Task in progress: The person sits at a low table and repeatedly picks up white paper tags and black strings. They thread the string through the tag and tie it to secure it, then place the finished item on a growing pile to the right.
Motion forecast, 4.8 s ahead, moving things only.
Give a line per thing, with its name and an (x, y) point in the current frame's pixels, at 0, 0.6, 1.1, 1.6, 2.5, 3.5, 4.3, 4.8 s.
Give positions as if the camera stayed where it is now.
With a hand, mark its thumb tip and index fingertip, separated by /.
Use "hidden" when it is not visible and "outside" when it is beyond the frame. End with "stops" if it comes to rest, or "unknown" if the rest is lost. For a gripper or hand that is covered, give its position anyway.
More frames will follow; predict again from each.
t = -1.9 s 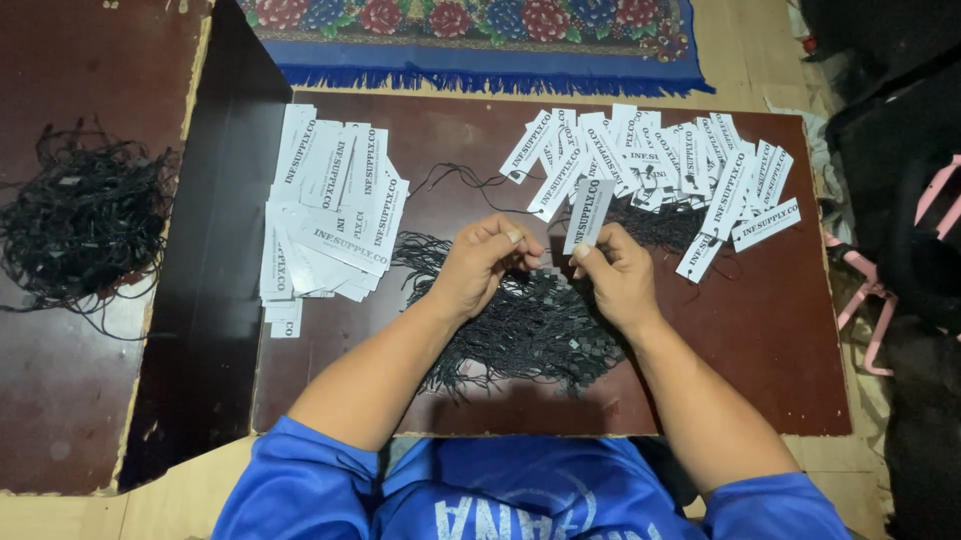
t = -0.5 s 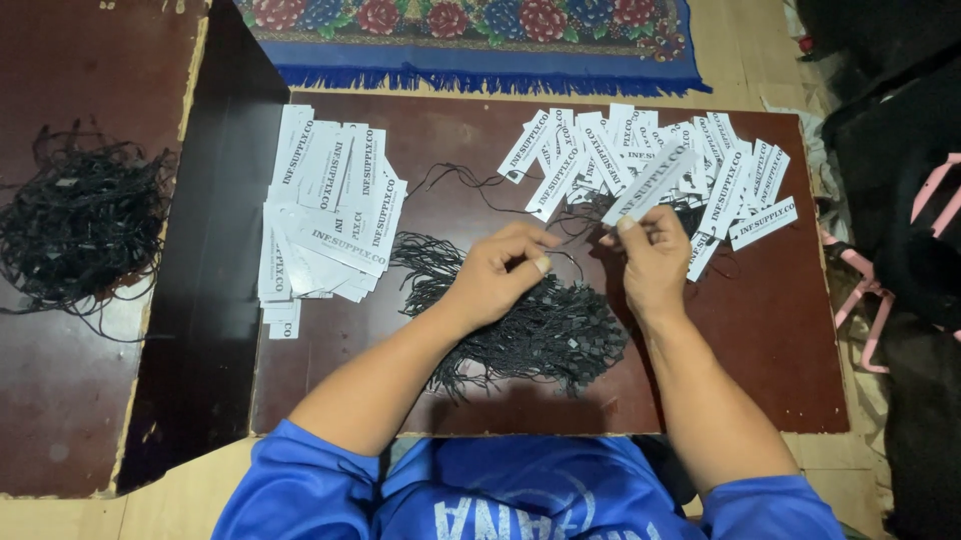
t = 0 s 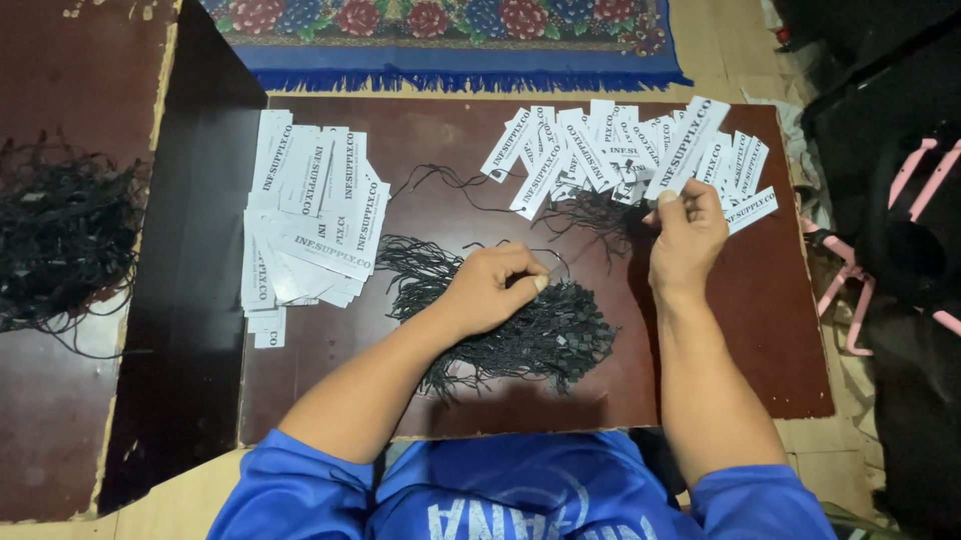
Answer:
white paper tag with black string: (686, 148) (717, 183) (705, 188) stops
left hand: (540, 281)/(545, 281) (505, 238)/(516, 238) (496, 236)/(503, 228) (502, 242)/(509, 236) (546, 293)/(555, 253) (531, 278)/(536, 275) (535, 276)/(544, 244) (533, 272)/(546, 244)
right hand: (669, 200)/(674, 188) (734, 195)/(741, 178) (592, 232)/(585, 224) (566, 280)/(562, 274) (555, 271)/(555, 262) (577, 256)/(573, 259) (530, 286)/(525, 271) (536, 277)/(536, 283)

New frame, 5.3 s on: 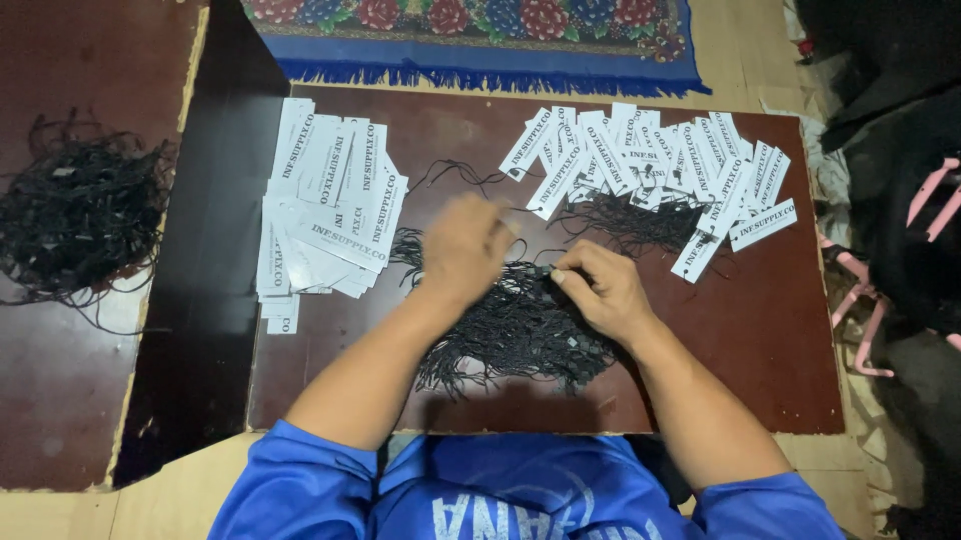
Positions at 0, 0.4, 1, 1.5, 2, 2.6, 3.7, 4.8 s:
white paper tag: hidden hidden hidden (393, 155) (540, 241) (533, 255) (541, 276) (543, 286)
black string: (548, 256) (549, 255) (549, 254) (551, 254) (564, 253) (567, 248) (564, 259) (557, 264)
left hand: (514, 226)/(510, 211) (347, 179)/(319, 172) (345, 178)/(314, 167) (382, 169)/(377, 143) (520, 265)/(520, 247) (528, 265)/(532, 249) (548, 279)/(560, 251) (555, 273)/(560, 245)
right hand: (557, 270)/(558, 276) (559, 264)/(559, 273) (559, 261)/(560, 267) (560, 261)/(561, 267) (570, 249)/(569, 256) (581, 245)/(577, 253) (570, 252)/(572, 261) (561, 262)/(561, 270)

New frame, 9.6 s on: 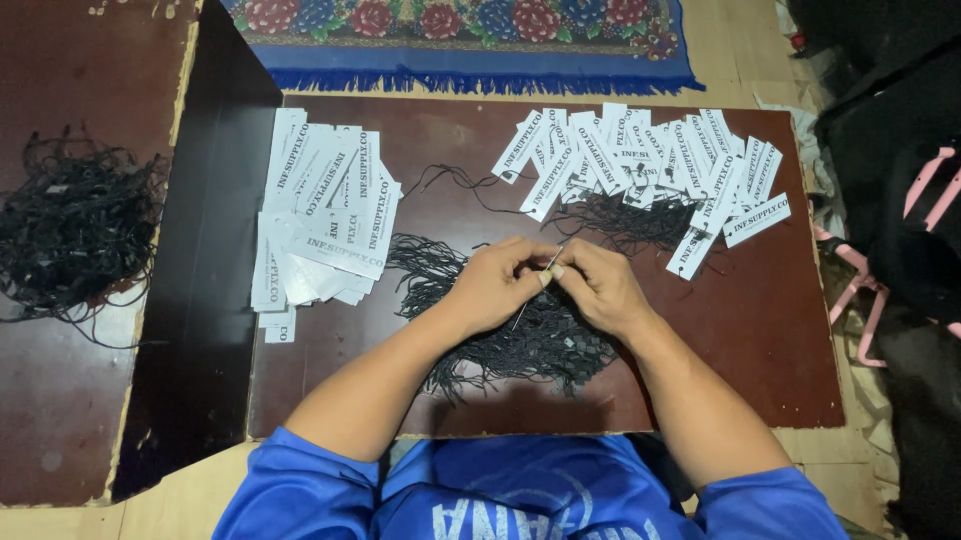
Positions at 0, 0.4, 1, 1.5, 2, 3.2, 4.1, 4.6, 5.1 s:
white paper tag: (536, 288) (536, 288) (536, 289) (536, 288) (535, 290) (533, 292) (530, 296) (530, 303) (529, 310)
left hand: (546, 273)/(557, 252) (546, 277)/(555, 254) (546, 277)/(555, 255) (547, 278)/(555, 254) (546, 274)/(556, 254) (548, 274)/(559, 256) (545, 265)/(557, 256) (543, 267)/(549, 267) (541, 265)/(542, 265)

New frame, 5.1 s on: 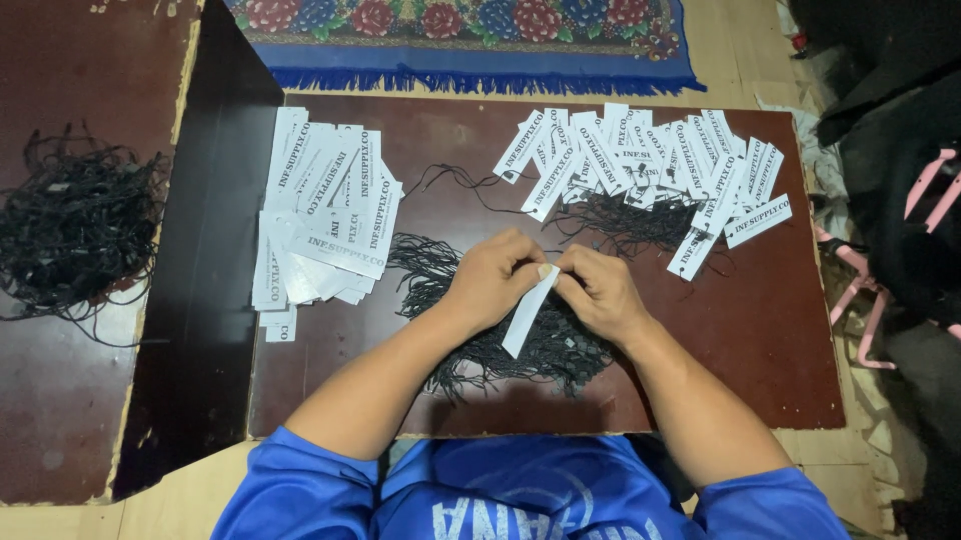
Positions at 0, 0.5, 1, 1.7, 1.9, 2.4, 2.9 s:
white paper tag: (530, 310) (532, 312) (531, 315) (536, 304) (539, 297) (542, 303) (570, 296)
black string: (551, 255) (550, 255) (544, 256) (545, 253) (536, 253) (519, 240) (534, 220)
left hand: (542, 265)/(543, 265) (542, 268)/(542, 271) (537, 264)/(536, 274) (535, 258)/(537, 264) (520, 244)/(524, 251) (479, 208)/(483, 213) (464, 198)/(465, 202)
right hand: (554, 271)/(552, 279) (551, 272)/(552, 280) (547, 280)/(549, 257) (545, 278)/(548, 259) (553, 269)/(544, 249) (556, 267)/(542, 258) (580, 254)/(576, 234)

